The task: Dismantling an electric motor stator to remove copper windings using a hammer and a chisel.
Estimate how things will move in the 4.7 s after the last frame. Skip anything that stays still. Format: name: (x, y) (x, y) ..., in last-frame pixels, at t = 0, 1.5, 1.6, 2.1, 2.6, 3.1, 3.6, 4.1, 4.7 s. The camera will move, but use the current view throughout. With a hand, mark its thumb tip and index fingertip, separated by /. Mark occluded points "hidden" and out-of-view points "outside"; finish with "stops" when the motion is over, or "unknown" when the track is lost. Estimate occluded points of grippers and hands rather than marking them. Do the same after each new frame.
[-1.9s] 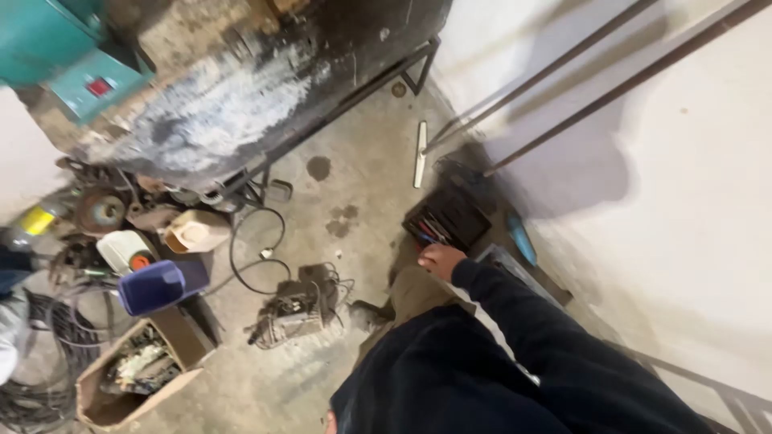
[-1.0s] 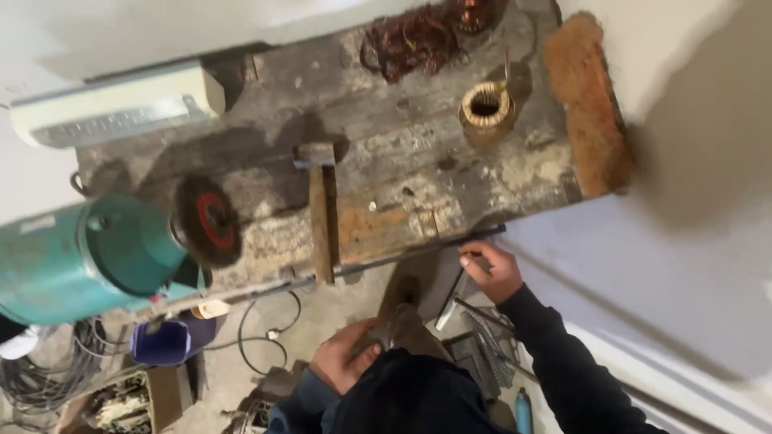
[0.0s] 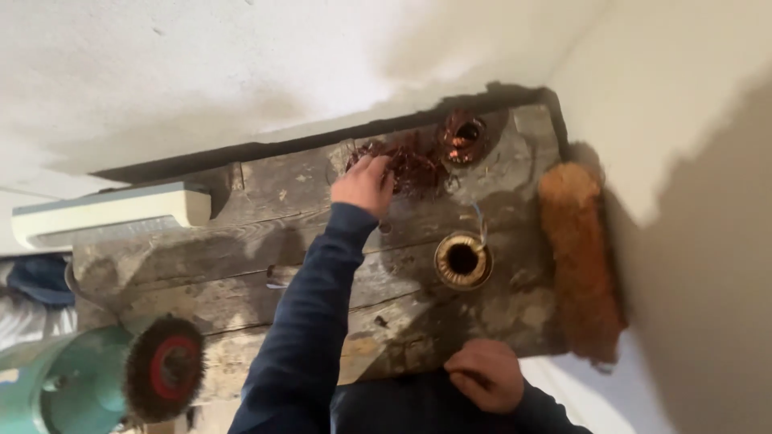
short wire piece with red sleeve: hidden (350, 307) (344, 320) (403, 290) (414, 309) (380, 347) (393, 355) (354, 404) outside
left hand: (390, 175)/(386, 162) (306, 321)/(301, 319) (291, 331)/(290, 322) outside (374, 397)/(359, 366) (376, 357)/(381, 358) (394, 350)/(391, 350) (344, 432)/(365, 414) outside
right hand: (454, 369)/(454, 361) (386, 304)/(387, 292) (392, 303)/(391, 293) (412, 299)/(413, 289) (421, 317)/(416, 318) (430, 310)/(418, 319) (417, 355)/(420, 344) (433, 351)/(432, 349) outside

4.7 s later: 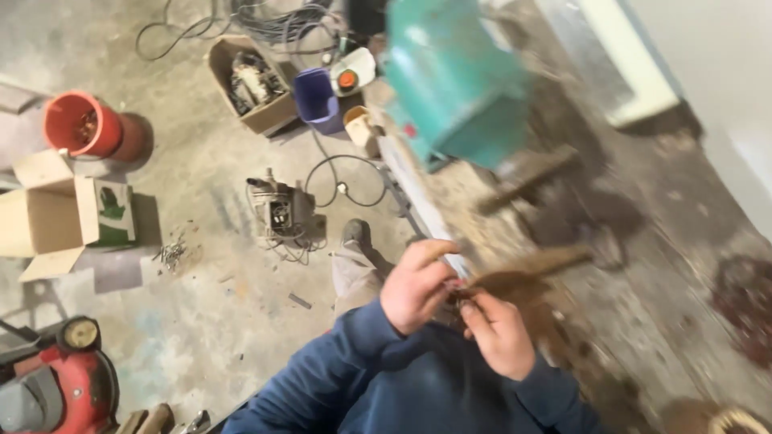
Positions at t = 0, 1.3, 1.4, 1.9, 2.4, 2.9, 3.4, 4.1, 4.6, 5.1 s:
tangled bundle of copper wire: (744, 307) (744, 307) (744, 307) (744, 307) (744, 307) outside outside outside stops
small thin ring: (721, 260) (721, 260) (721, 260) (721, 260) (721, 260) (721, 260) (721, 260) (729, 413) outside hidden
left hand: (458, 280)/(454, 277) (285, 124)/(275, 132) (323, 142)/(322, 146) (444, 304)/(445, 305) (451, 371)/(470, 375) (537, 377)/(548, 362) (609, 394)/(629, 376) (682, 402)/(704, 389) outside (434, 405)/(444, 401)
right hand: (465, 311)/(461, 309) (516, 359)/(519, 351) (516, 355)/(519, 349) (512, 360)/(515, 352) outside outside outside outside outside outside

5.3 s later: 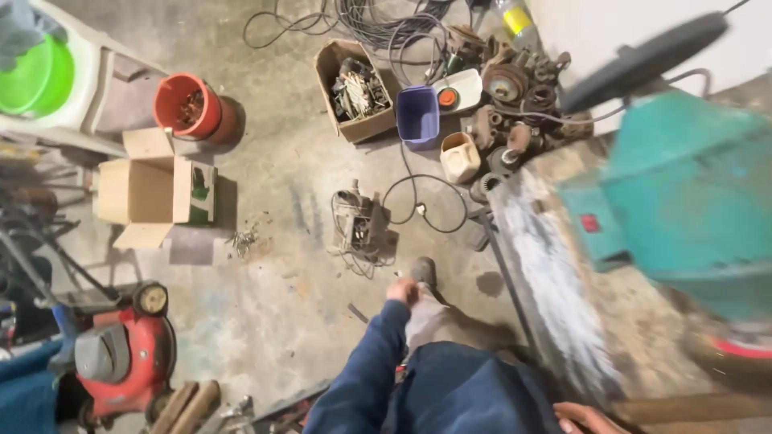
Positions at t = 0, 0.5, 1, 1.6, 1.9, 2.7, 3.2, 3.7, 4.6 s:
tangled bundle of copper wire: outside outside outside outside outside outside outside (763, 339) (763, 339)
left hand: (416, 274)/(419, 281) (431, 234)/(431, 237) outside/(543, 427) (674, 407)/(689, 392) outside outside outside outside outside
right hand: (560, 420)/(557, 405) outside/(564, 430) outside outside outside outside outside outside outside

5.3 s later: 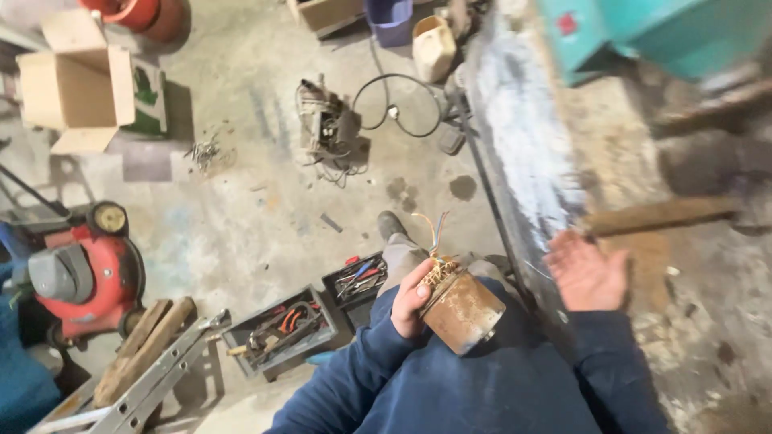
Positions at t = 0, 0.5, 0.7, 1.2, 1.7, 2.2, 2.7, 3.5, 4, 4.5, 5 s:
small sledge hammer with wooden handle: (675, 213) (692, 283) (609, 368) (442, 431) (386, 291) (208, 346) (106, 396) (179, 233) (173, 249) (166, 267) (182, 240)
rusty motor stator with lead wires: (458, 307) (412, 341) (377, 353) outside (333, 364) (265, 324) (134, 309) (114, 225) (97, 296) (99, 278) (126, 274)
rough wooden block: (134, 344) (134, 344) (134, 344) (134, 344) (134, 344) (134, 344) (134, 344) (134, 344) (176, 386) (211, 364) (270, 249)
left hand: (423, 288)/(454, 264) (353, 335)/(381, 307) (306, 348)/(335, 323) outside/(276, 415) (247, 404)/(265, 375) (205, 389)/(206, 353) (86, 391)/(91, 366) (140, 235)/(148, 232) (103, 288)/(124, 283) (109, 280)/(141, 271) (128, 259)/(161, 264)
right hand: (636, 247)/(569, 236) (714, 269)/(694, 262) (633, 355)/(606, 366) (444, 411)/(444, 423) (391, 305)/(401, 306) (228, 353)/(214, 341) (64, 327)/(89, 346) (156, 369)/(144, 387) (144, 387)/(130, 430) (198, 342)/(212, 361) (265, 254)/(296, 247)

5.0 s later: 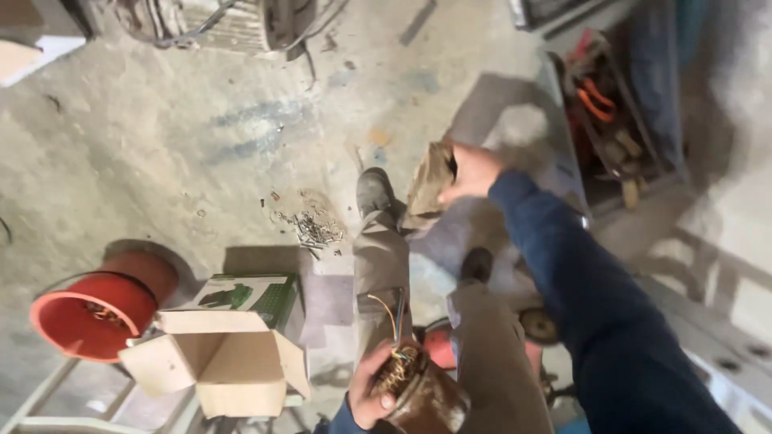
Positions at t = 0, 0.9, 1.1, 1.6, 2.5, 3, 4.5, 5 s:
small sledge hammer with wooden handle: (378, 319) (265, 229) (253, 192) (348, 154) (296, 145) (296, 145) (296, 145) (305, 148)
rusty motor stator with lead wires: (422, 392) (304, 218) (305, 189) (402, 128) (409, 100) (396, 84) (403, 88) (401, 90)
rough wooden block: (428, 187) (391, 102) (342, 73) stops
left hand: (390, 403)/(416, 349) (272, 216)/(293, 186) (282, 177)/(292, 144) (378, 109)/(381, 95) (352, 167)/(351, 155) (344, 158)/(344, 148) (337, 182)/(332, 174) (341, 183)/(326, 173)
right hand: (441, 200)/(440, 151) (389, 65)/(390, 22) (381, 101)/(379, 93) (395, 147)/(405, 107) (400, 112)/(424, 101) (391, 94)/(405, 63) (400, 100)/(414, 70) (405, 94)/(420, 68)

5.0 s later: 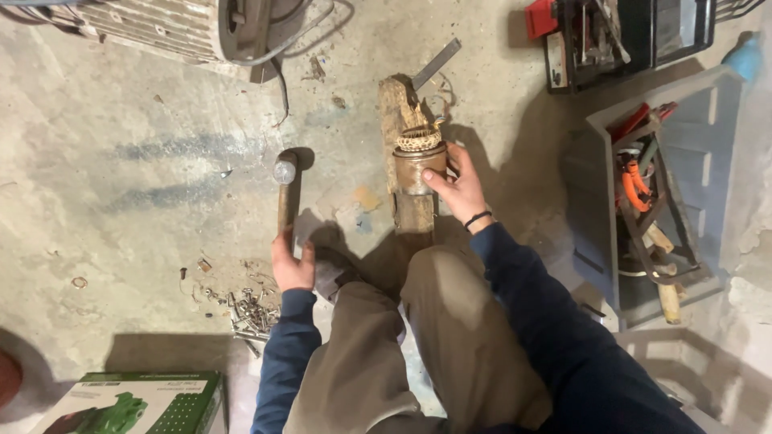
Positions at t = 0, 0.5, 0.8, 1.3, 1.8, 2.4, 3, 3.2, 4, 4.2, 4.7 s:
small sledge hammer with wooden handle: (286, 203) (287, 195) (292, 199) (292, 199) (291, 210) (339, 191) (283, 209) (278, 208) (272, 197) (267, 197) (276, 209)
rusty motor stator with lead wires: (421, 163) (416, 164) (416, 164) (415, 162) (409, 171) (413, 164) (429, 161) (407, 167) (338, 154) stops
left hand: (308, 241)/(290, 225) (301, 209)/(274, 189) (390, 208)/(370, 156) (309, 155)/(291, 123) (310, 211)/(291, 205) (357, 199)/(349, 179) (292, 223)/(271, 205) (288, 221)/(269, 200) (281, 224)/(248, 204) (288, 233)/(254, 213) (352, 277)/(333, 247)
right hand: (430, 173)/(444, 144) (434, 171)/(442, 145) (436, 173)/(443, 144) (433, 173)/(443, 145) (428, 183)/(436, 151) (420, 183)/(438, 140) (410, 177)/(448, 142) (391, 182)/(428, 144) (360, 179)/(376, 136) (432, 180)/(439, 158) (456, 62)/(466, 72)

